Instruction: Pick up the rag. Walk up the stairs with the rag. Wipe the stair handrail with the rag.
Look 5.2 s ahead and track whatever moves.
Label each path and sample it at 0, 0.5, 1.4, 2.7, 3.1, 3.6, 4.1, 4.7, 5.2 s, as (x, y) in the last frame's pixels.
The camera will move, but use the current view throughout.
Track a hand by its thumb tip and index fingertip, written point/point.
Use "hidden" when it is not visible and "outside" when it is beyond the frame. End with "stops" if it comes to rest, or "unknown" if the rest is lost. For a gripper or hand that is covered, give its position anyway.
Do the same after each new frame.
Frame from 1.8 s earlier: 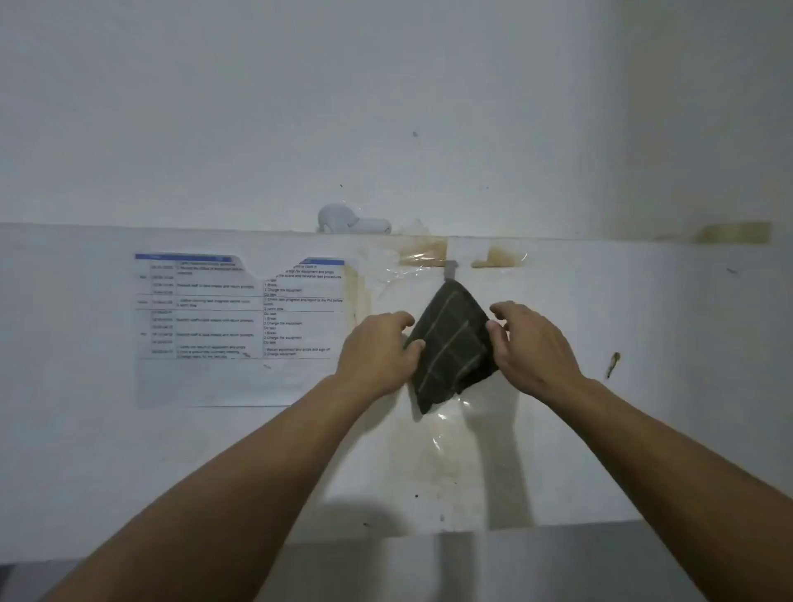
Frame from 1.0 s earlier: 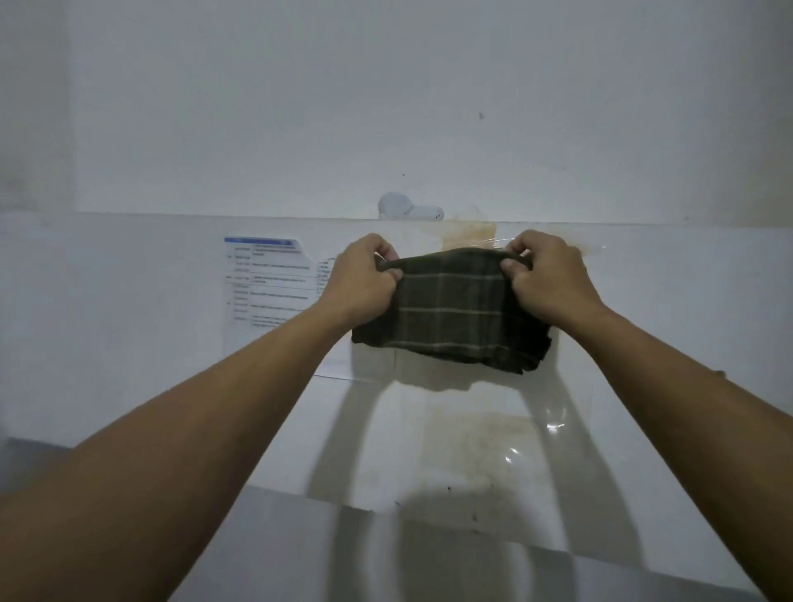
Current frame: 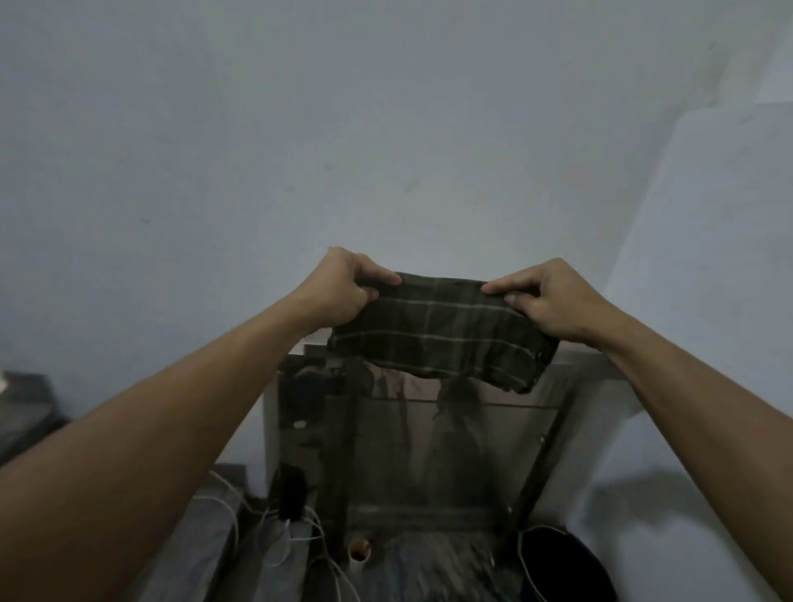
dark green plaid rag: (442, 329) (53, 230) outside hidden hidden hidden hidden hidden hidden
left hand: (374, 289)/(399, 282) outside outside unknown
right hand: (508, 300)/(485, 293) (115, 212)/(97, 188) outside unknown

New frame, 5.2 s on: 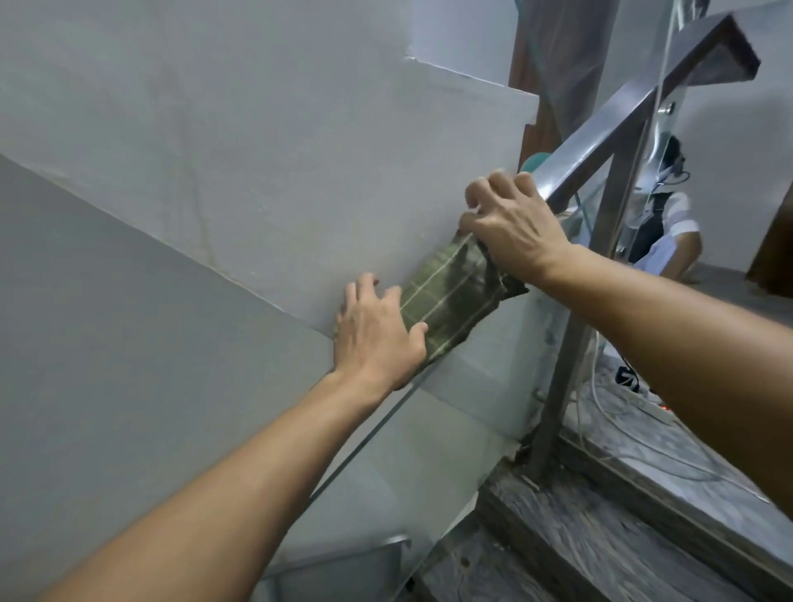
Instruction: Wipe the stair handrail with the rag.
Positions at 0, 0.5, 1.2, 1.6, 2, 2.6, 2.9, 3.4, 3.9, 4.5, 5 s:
dark green plaid rag: (446, 295) (440, 295) (379, 359) (345, 397) (298, 448) (192, 553) outside outside outside outside outside
left hand: (422, 317)/(395, 291) (434, 333)/(410, 284) (369, 407)/(347, 343) (333, 444)/(312, 376) (281, 498)/(259, 426) outside/(146, 526) outside outside outside outside outside
right hand: (482, 239)/(473, 224) (482, 293)/(443, 249) (416, 364)/(393, 322) (381, 390)/(342, 341) (337, 436)/(292, 398) (235, 541)/(194, 486) outside/(121, 563) outside outside outside outside

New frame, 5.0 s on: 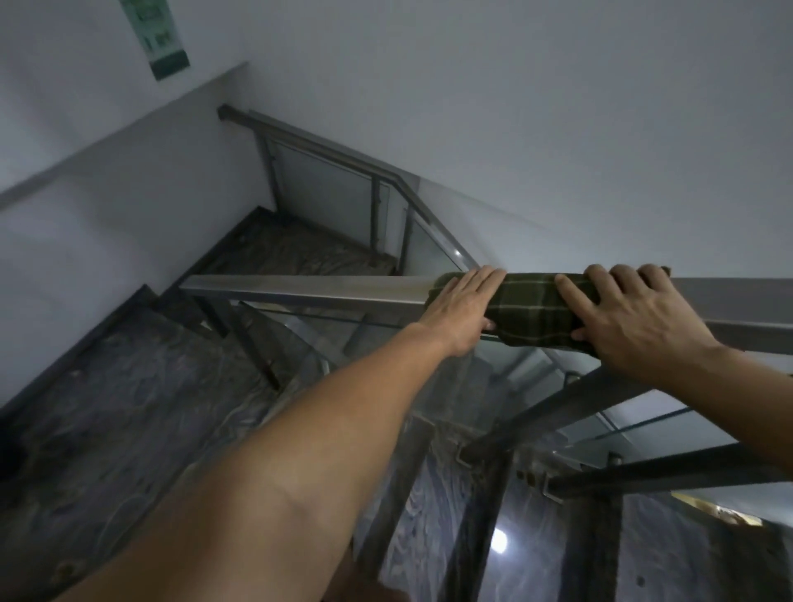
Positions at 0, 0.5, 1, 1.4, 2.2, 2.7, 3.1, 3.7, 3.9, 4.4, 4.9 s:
dark green plaid rag: (534, 309) (396, 298) (318, 294) (270, 291) (211, 288) (192, 285) (200, 285) (186, 279) (189, 278) (193, 286) (196, 292)
left hand: (492, 324)/(502, 266) (372, 310)/(376, 265) (302, 305)/(309, 265) (261, 301)/(264, 267) (204, 295)/(206, 268) (187, 294)/(194, 270) (181, 291)/(198, 273) (172, 286)/(189, 263) (182, 285)/(197, 267) (198, 290)/(209, 284) (213, 292)/(202, 285)
right hand: (570, 332)/(564, 272) (411, 313)/(410, 270) (325, 306)/(325, 270) (272, 302)/(274, 271) (216, 299)/(219, 275) (194, 291)/(199, 267) (206, 301)/(215, 276) (189, 291)/(202, 272) (185, 289)/(193, 268) (183, 285)/(189, 277) (194, 290)/(190, 295)

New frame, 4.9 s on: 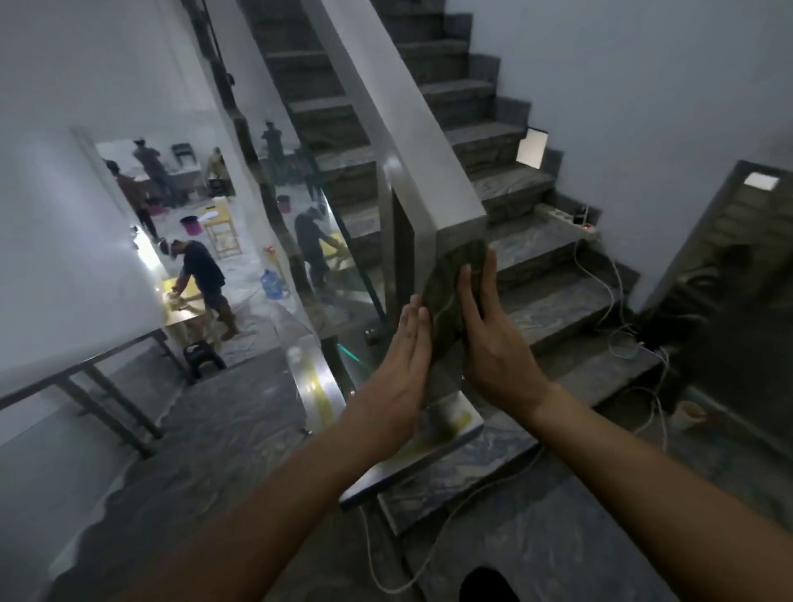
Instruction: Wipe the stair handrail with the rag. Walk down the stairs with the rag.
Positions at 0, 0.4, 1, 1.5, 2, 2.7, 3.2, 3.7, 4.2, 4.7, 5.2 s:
dark green plaid rag: (446, 302) (441, 408) (389, 459) (361, 467) (325, 448) (310, 389) (324, 428) (375, 446) (402, 510) outside (547, 560)
left hand: (410, 391)/(422, 303) (400, 464)/(413, 396) (379, 480)/(352, 417) (341, 450)/(326, 413) (326, 413)/(328, 376) (317, 360)/(319, 333) (322, 400)/(314, 366) (361, 447)/(345, 400) (378, 566)/(370, 527) outside/(402, 595) (516, 579)/(512, 538)
right hand: (453, 317)/(462, 267) (462, 433)/(448, 377) (422, 474)/(421, 414) (393, 488)/(387, 441) (323, 488)/(342, 445) (298, 426)/(321, 386) (333, 470)/(352, 438) (413, 454)/(418, 421) (444, 562)/(436, 535) outside/(473, 593) (623, 556)/(603, 541)

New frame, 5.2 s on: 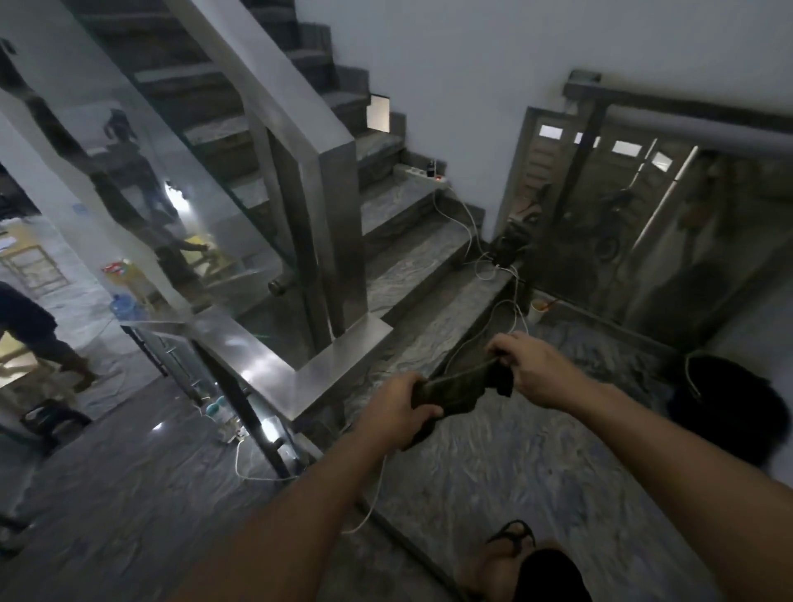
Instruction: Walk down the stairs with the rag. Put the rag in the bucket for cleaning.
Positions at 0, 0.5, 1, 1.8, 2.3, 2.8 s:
dark green plaid rag: (458, 389) (559, 330) (660, 272) (718, 299) (742, 358) (732, 394)
left hand: (442, 408)/(433, 388) (514, 320)/(523, 320) (623, 257)/(628, 257) (689, 284)/(692, 287) (721, 337)/(727, 339) (720, 376)/(725, 375)
right hand: (502, 366)/(488, 360) (616, 323)/(610, 322) (700, 278)/(703, 278) (750, 314)/(747, 310) (766, 377)/(764, 377) (753, 411)/(749, 411)

